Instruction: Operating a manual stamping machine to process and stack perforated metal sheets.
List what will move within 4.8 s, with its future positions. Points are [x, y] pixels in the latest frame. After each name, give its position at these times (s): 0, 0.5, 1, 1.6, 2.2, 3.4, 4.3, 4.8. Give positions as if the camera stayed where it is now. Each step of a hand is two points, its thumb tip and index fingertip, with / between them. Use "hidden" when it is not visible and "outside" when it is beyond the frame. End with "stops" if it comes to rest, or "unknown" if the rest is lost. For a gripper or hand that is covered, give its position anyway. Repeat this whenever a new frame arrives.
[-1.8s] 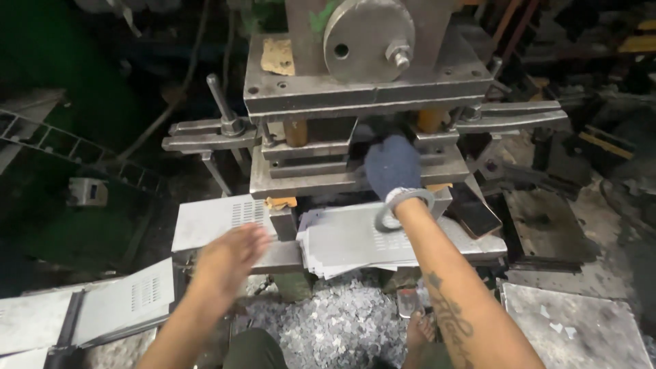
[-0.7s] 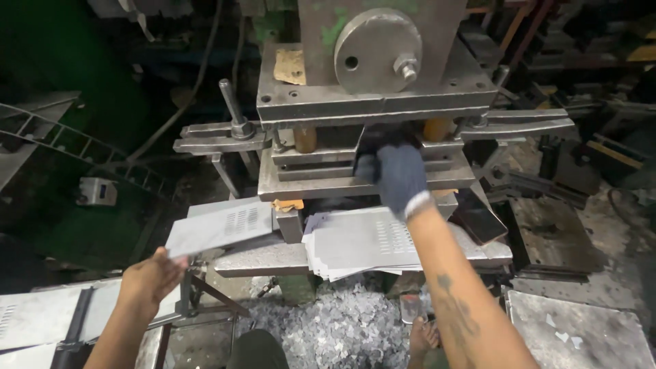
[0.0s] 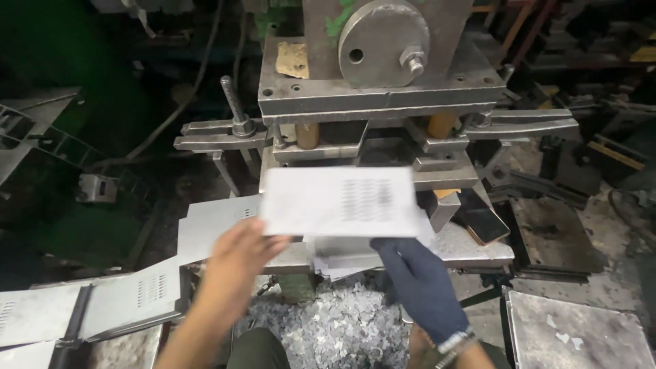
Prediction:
perforated metal sheet: [339, 202] [394, 139] [390, 140] [389, 138] [361, 233] [361, 233] hidden hidden
perforated metal sheet: [219, 225] [219, 225] [230, 227] [215, 234] [337, 211] [388, 137] [374, 220] [360, 232]
perforated metal sheet: hidden hidden hidden [217, 212] [217, 212] [233, 219] [173, 228] [367, 183]
left hand: [254, 222]/[271, 221] [263, 212]/[281, 212] [176, 253]/[178, 258] [151, 272]/[157, 272] [252, 229]/[266, 226] [187, 236]/[188, 243] [97, 248]/[106, 253] [294, 202]/[308, 203]
right hand: [383, 249]/[374, 247] [377, 151]/[382, 159] [378, 151]/[382, 162] [384, 163]/[383, 165] [396, 252]/[387, 254] [379, 152]/[386, 163] [397, 247]/[381, 254] [371, 223]/[365, 225]

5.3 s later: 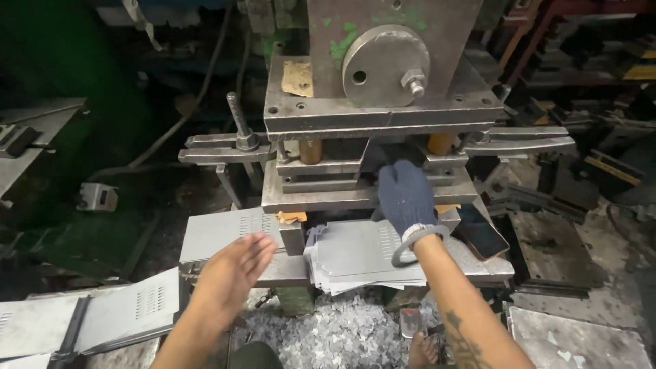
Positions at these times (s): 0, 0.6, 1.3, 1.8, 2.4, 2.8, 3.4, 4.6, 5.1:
perforated metal sheet: [395, 156] [395, 154] [392, 154] [392, 161] [373, 242] [368, 249] [368, 249] [368, 249] hidden
perforated metal sheet: [228, 232] [228, 232] [228, 232] [230, 233] [222, 243] [187, 246] [393, 156] [391, 164] [380, 241]
perforated metal sheet: hidden hidden hidden hidden [206, 221] [206, 221] [206, 221] [225, 247] [199, 237]
left hand: [249, 237]/[266, 237] [233, 260]/[247, 259] [188, 245]/[168, 251] [173, 254]/[179, 263] [162, 278]/[176, 287] [113, 290]/[123, 291] [305, 228]/[323, 234] [172, 282]/[179, 281] [121, 273]/[138, 268]
right hand: [385, 168]/[391, 176] [380, 164]/[385, 170] [378, 166]/[384, 176] [376, 179]/[379, 178] [396, 264]/[383, 267] [387, 281]/[377, 287] [375, 168]/[379, 176] [385, 178]/[387, 179] [397, 275]/[392, 270]

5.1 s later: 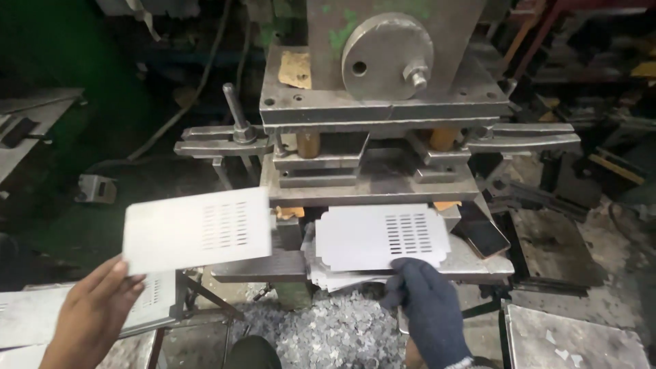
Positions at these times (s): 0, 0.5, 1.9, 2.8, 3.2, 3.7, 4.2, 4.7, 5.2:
perforated metal sheet: [381, 237] [364, 249] [364, 249] hidden hidden hidden hidden hidden hidden
perforated metal sheet: [198, 230] [372, 177] [395, 148] [370, 226] [365, 246] stops
perforated metal sheet: [210, 222] [210, 222] [232, 226] [212, 247] [201, 245] [408, 151] [399, 147] [397, 144] [395, 160]
left hand: [118, 265]/[135, 260] [299, 188]/[318, 189] [182, 244]/[186, 249] [160, 274]/[169, 285] [121, 264]/[138, 269] [297, 198]/[318, 201] [219, 288]/[233, 287] [319, 260]/[308, 263] [316, 261]/[311, 266]
right hand: [398, 271]/[393, 266] [376, 191]/[371, 190] [386, 162]/[391, 170] [396, 249]/[382, 252] [394, 275]/[392, 276] [378, 174]/[381, 178] [385, 162]/[392, 171] [383, 164]/[391, 173] [384, 171]/[386, 173]

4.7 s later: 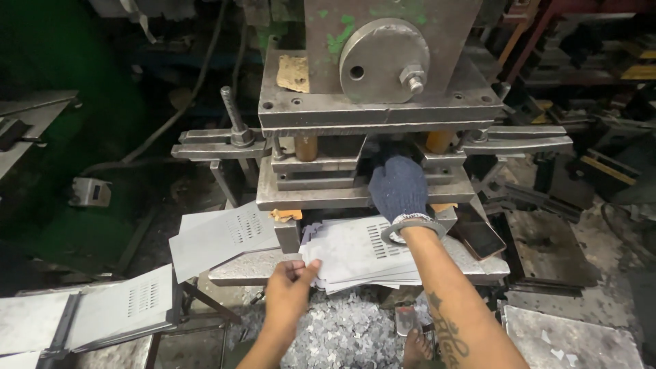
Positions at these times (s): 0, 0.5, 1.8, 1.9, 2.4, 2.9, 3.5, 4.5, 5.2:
perforated metal sheet: [359, 249] [359, 249] [286, 287] [282, 289] [359, 250] [385, 164] [392, 160] [389, 162] [373, 243]
perforated metal sheet: [392, 152] [389, 166] [382, 276] [382, 276] [382, 276] [382, 276] [382, 276] [382, 276] hidden
perforated metal sheet: [220, 241] [220, 241] [220, 241] [220, 241] [220, 241] [220, 241] [220, 241] [219, 250] [190, 275]
right hand: [379, 169]/[387, 178] [379, 176]/[381, 178] [396, 289]/[386, 284] [378, 305]/[375, 291] [390, 265]/[383, 257] [385, 194]/[379, 191] [384, 170]/[388, 178] [379, 171]/[382, 180] [393, 271]/[383, 270]

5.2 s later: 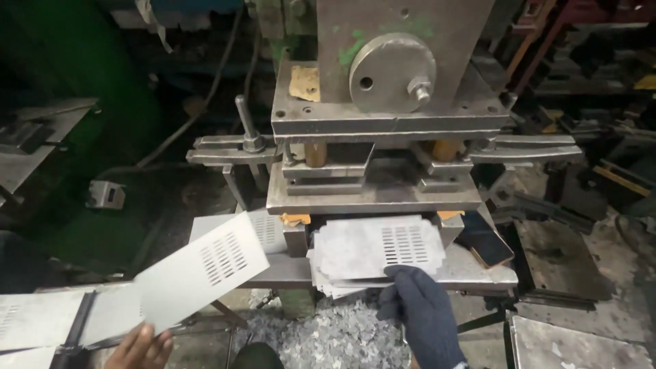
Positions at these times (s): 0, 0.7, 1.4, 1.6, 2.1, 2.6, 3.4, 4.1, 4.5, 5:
perforated metal sheet: [377, 247] [362, 257] [362, 257] [362, 257] [362, 257] hidden hidden hidden hidden hidden
perforated metal sheet: [202, 273] [397, 165] [393, 161] [392, 168] [393, 167] [362, 257] [362, 257] [362, 257] [362, 257] hidden
perforated metal sheet: [220, 228] [220, 228] [234, 237] [232, 238] [199, 265] [301, 240] [400, 161] [396, 170] [393, 163] [376, 255]
perforated metal sheet: hidden hidden hidden hidden [238, 232] [238, 232] [238, 232] [235, 236] [227, 241] [224, 257]
left hand: [166, 316]/[170, 312] [287, 227]/[304, 228] [191, 250]/[193, 260] [178, 253]/[188, 261] [134, 299]/[142, 304] [219, 253]/[234, 254] [212, 289]/[225, 289] [177, 257]/[183, 267] [177, 265]/[178, 277] [156, 289]/[167, 296]
right hand: [397, 274]/[387, 274] [375, 173]/[380, 181] [378, 175]/[385, 186] [377, 175]/[383, 185] [384, 195]/[385, 188] [407, 274]/[394, 278] [387, 174]/[391, 183] [384, 177]/[388, 187] [386, 193]/[382, 193] [404, 273]/[391, 277]

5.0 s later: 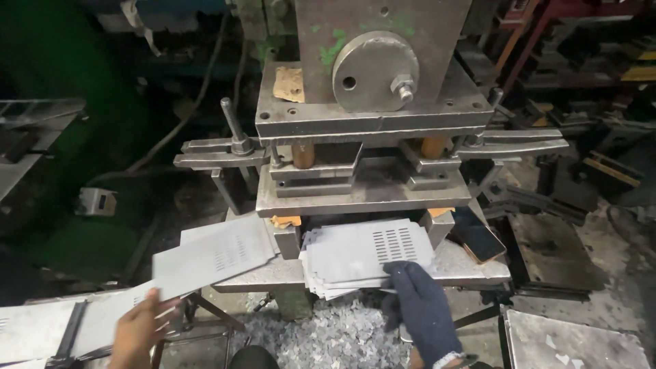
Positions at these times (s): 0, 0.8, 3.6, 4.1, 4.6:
perforated metal sheet: [369, 251] [356, 257] stops
perforated metal sheet: [213, 257] [344, 184] [388, 158] [388, 166] [368, 183]
perforated metal sheet: [200, 234] [200, 234] [200, 234] [214, 257] [187, 287]
left hand: [151, 293]/[162, 299] [314, 202]/[329, 207] unknown
right hand: [397, 268]/[385, 273] [369, 187]/[371, 194] [374, 173]/[380, 182] [374, 175]/[379, 183] [381, 205]/[375, 202]

